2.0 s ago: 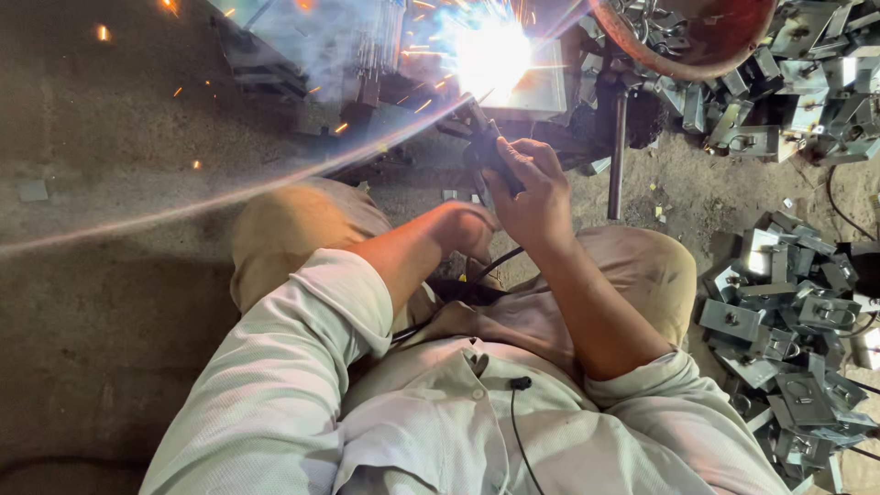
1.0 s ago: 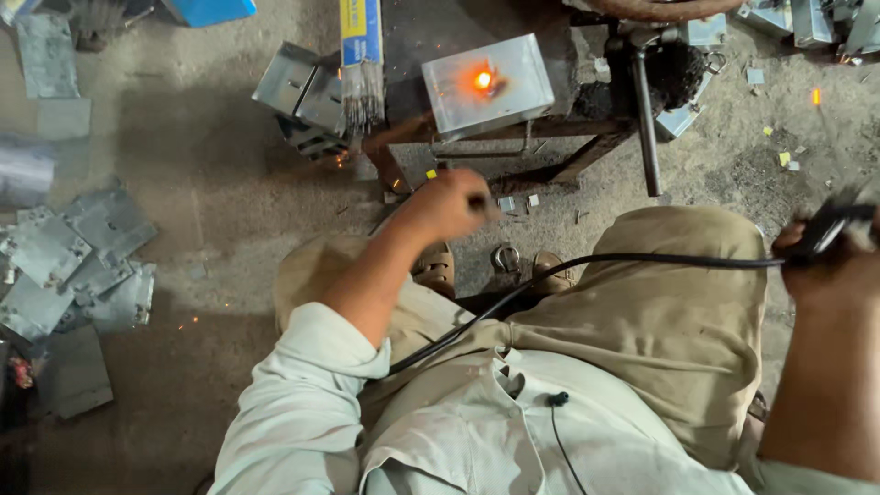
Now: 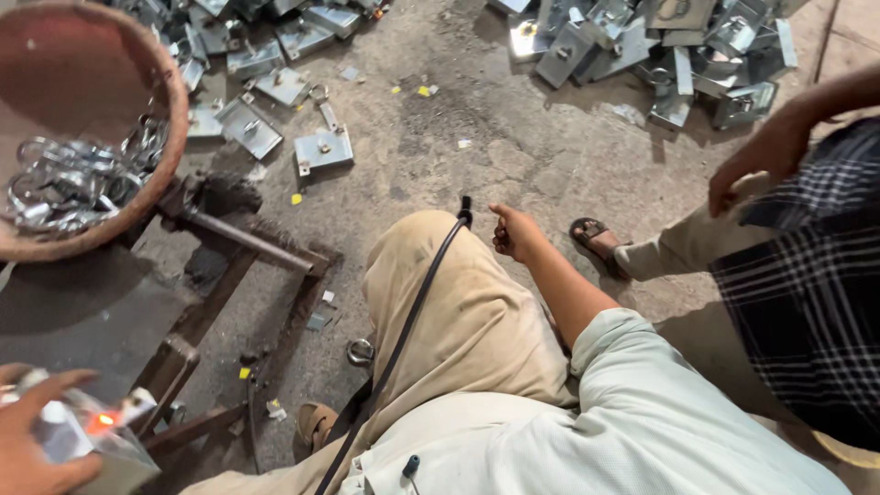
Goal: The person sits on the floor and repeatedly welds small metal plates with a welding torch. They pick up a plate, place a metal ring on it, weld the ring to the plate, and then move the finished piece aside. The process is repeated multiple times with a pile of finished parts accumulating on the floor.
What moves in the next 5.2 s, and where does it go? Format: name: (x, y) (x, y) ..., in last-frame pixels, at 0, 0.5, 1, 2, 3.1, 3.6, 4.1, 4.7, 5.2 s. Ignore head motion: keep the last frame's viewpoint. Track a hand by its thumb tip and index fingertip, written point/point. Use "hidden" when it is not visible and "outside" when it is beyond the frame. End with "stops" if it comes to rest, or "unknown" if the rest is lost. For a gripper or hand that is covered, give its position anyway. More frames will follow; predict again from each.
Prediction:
rectangular metal tray plate: hidden hidden hidden (69, 442) outside (101, 391) (140, 351) (144, 374) (119, 393)
left hand: (125, 447)/(96, 365) (504, 79)/outside (215, 406)/(182, 376) (98, 476)/(74, 488) outside (140, 449)/(115, 422) (160, 429)/(147, 424) (163, 396)/(138, 405) (146, 237)/(72, 222)
right hand: (493, 205)/(508, 224) (506, 224)/(520, 239) (506, 182)/(514, 202) (283, 377)/(290, 365) (276, 406)/(269, 391) (255, 390)/(245, 376) (197, 371)/(188, 357) (191, 377)/(182, 360) (193, 360)/(188, 345)

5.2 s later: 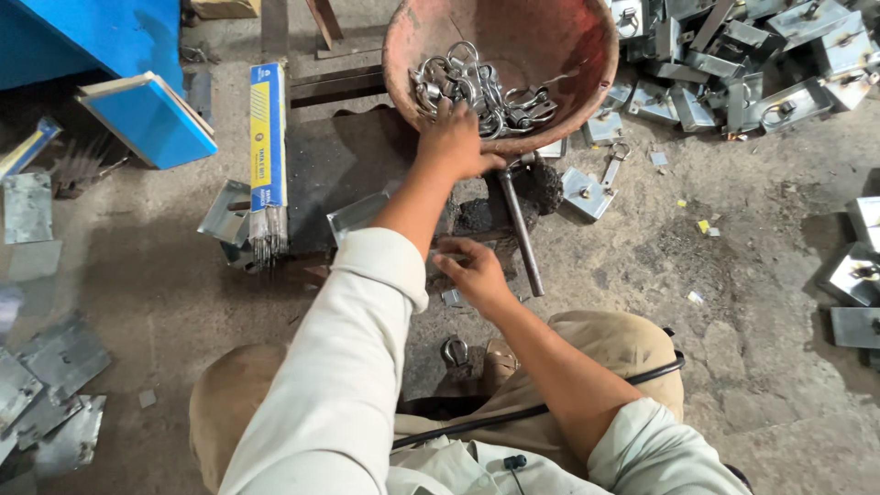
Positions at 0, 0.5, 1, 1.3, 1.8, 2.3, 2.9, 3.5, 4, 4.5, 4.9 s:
rectangular metal tray plate: (360, 220) (360, 220) (411, 237) (411, 238) (416, 238) (418, 239) (421, 219) (410, 232) (369, 207) stops
metal ring with clasp: hidden (419, 234) (376, 207) (378, 208) (388, 206) (391, 207) (397, 198) (390, 209) hidden hidden hidden
ball-peen hammer with metal handle: (518, 223) (518, 223) (522, 188) (520, 186) (465, 210) (511, 253) (578, 314) (440, 249) (485, 234) (426, 233) (432, 229)
left hand: (499, 162)/(473, 114) (409, 211)/(411, 213) (370, 187)/(366, 185) (375, 185)/(373, 181) (385, 186)/(385, 186) (387, 184)/(386, 183) (382, 190)/(378, 181) (377, 192)/(370, 184) (368, 200)/(351, 189) (354, 186)/(350, 189) (359, 186)/(349, 191)
right hand: (438, 260)/(438, 245) (444, 256)/(457, 222) (532, 229)/(547, 197) (535, 232)/(543, 201) (491, 262)/(504, 227) (487, 302)/(485, 286) (510, 288)/(510, 297) (474, 287)/(478, 266) (497, 272)/(510, 241) (452, 259)/(455, 234) (458, 256)/(459, 230)

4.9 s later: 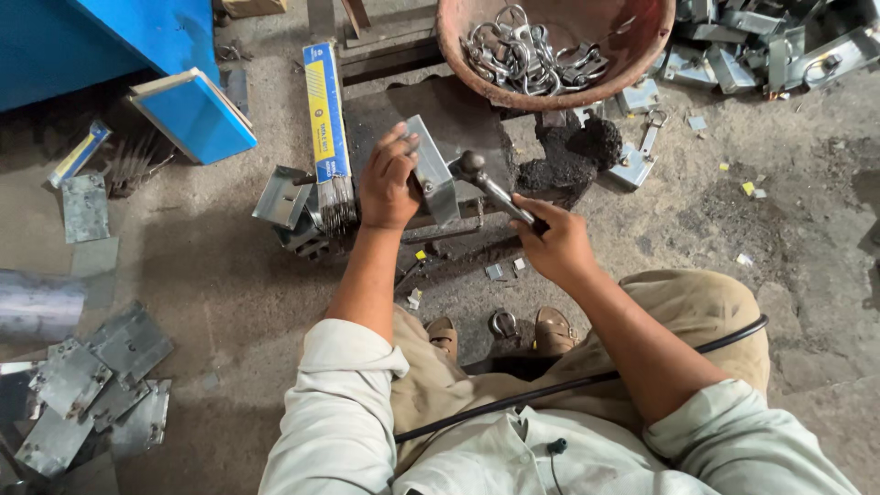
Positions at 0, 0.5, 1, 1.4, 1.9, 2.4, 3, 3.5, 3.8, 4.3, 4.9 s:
rectangular metal tray plate: (432, 170) (410, 165) stops
black welding electrode holder with cable: hidden hidden hidden hidden (850, 150) (572, 172) (561, 188) (523, 206) (514, 206) (511, 207) (506, 207)
ball-peen hammer with metal handle: (498, 193) (562, 174) (564, 189) stops
left hand: (418, 157)/(410, 162) (432, 238)/(430, 213) (411, 148)/(407, 143) (415, 149)/(408, 144) (409, 149)/(405, 144) (403, 155)/(398, 148) stops
right hand: (521, 221)/(521, 195) (590, 202)/(582, 178) (629, 199)/(643, 175) (776, 264)/(800, 255) outside/(869, 138) (544, 213)/(593, 157) (547, 239)/(588, 177) (514, 240)/(539, 188) (500, 241)/(526, 192) (495, 241)/(524, 193) (495, 240)/(515, 191)

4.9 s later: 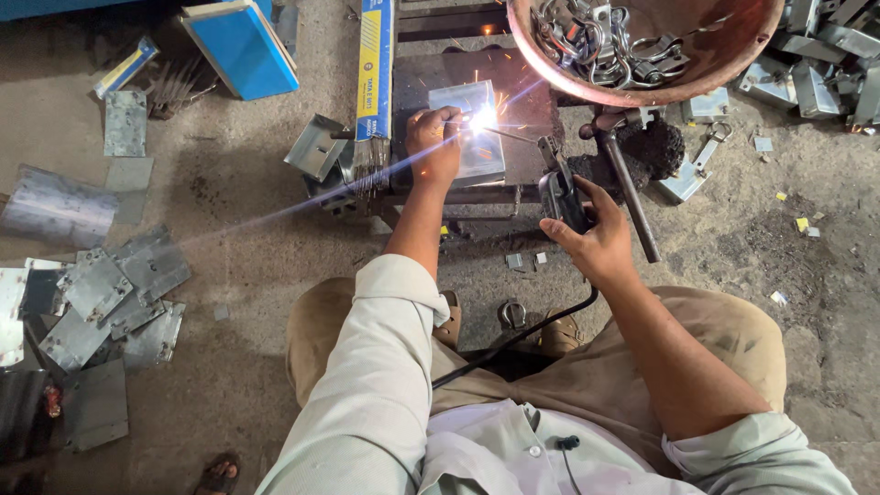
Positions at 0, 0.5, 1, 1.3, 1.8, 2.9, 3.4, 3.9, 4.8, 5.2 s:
black welding electrode holder with cable: (562, 193) (563, 190) (570, 180) (566, 189) (562, 188) (567, 183) (564, 187) (560, 184) (600, 167) (592, 171)
left hand: (457, 118)/(456, 114) (454, 119)/(455, 115) (456, 118)/(451, 114) (459, 120)/(451, 117) (461, 119)/(453, 117) (451, 117)/(452, 112) (454, 119)/(454, 114) (453, 119)/(452, 116) (429, 128)/(419, 119) (511, 174)/(434, 151)
right hand: (545, 223)/(574, 178) (547, 224)/(570, 178) (559, 211)/(583, 173) (558, 215)/(576, 178) (554, 213)/(569, 179) (557, 211)/(580, 174) (552, 213)/(575, 176) (550, 215)/(568, 174) (597, 190)/(608, 152) (587, 199)/(602, 160)

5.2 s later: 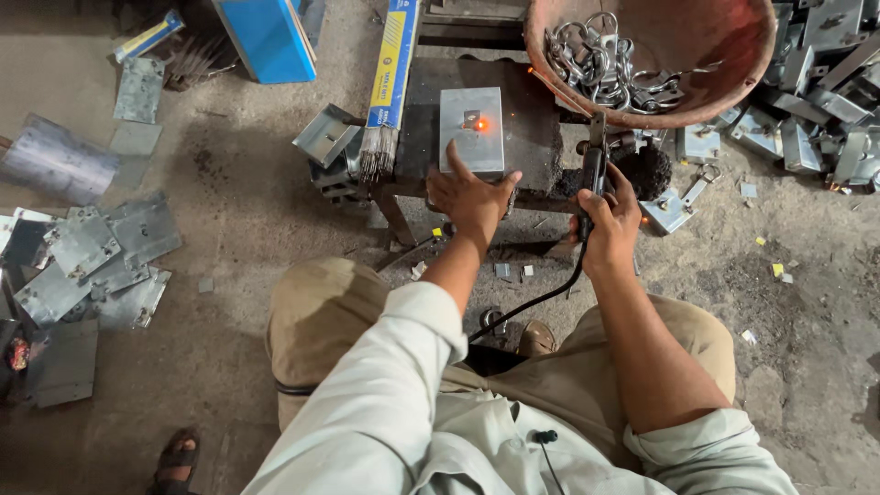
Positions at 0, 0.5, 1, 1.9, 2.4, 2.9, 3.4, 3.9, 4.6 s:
rectangular metal tray plate: (472, 131) (468, 120) (483, 116) (482, 151) (488, 145) (490, 147) (489, 146) (489, 147) (481, 142)
metal ring with clasp: hidden (469, 103) (489, 99) hidden hidden hidden hidden hidden hidden
black welding electrode holder with cable: (593, 172) (629, 175) (626, 168) (574, 198) (570, 191) (571, 190) (569, 190) (585, 180) (445, 232)
left hand: (516, 172)/(446, 140) (415, 161)/(476, 154) (430, 155)/(481, 150) (439, 193)/(433, 122) (440, 188)/(436, 118) (441, 190)/(435, 120) (440, 189)/(436, 118) (442, 189)/(438, 113) (372, 127)/(359, 120)
right hand: (585, 196)/(602, 164) (624, 195)/(639, 164) (619, 197)/(637, 166) (564, 219)/(585, 182) (564, 217)/(577, 181) (565, 216)/(579, 181) (563, 217)/(577, 182) (585, 203)/(593, 174) (451, 256)/(452, 209)

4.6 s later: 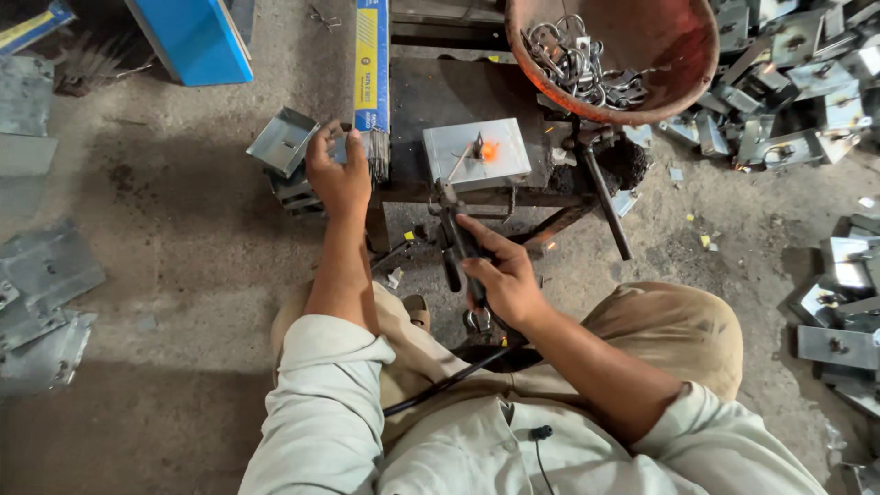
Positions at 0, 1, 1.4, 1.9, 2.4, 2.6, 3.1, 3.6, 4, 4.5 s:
rectangular metal tray plate: (476, 153) (476, 153) (476, 153) (476, 153) (476, 153) (476, 153) (472, 154) (869, 220) hidden hidden
black welding electrode holder with cable: (458, 241) (450, 223) (452, 220) (457, 215) (512, 216) (667, 222) (699, 342) (686, 365) hidden hidden
left hand: (354, 134)/(338, 126) (339, 135)/(322, 125) (338, 135)/(320, 126) (341, 134)/(323, 125) (371, 143)/(335, 115) (434, 199)/(410, 127) (439, 193)/(434, 112) (811, 242)/(853, 199) (691, 249)/(706, 215) (344, 290)/(349, 278)
right hand: (468, 264)/(461, 216) (453, 238)/(454, 196) (455, 234)/(456, 193) (461, 231)/(461, 190) (516, 237)/(530, 181) (696, 235)/(659, 202) (728, 344)/(694, 337) (696, 363)/(681, 382) (785, 404)/(761, 416) (671, 274)/(665, 294)

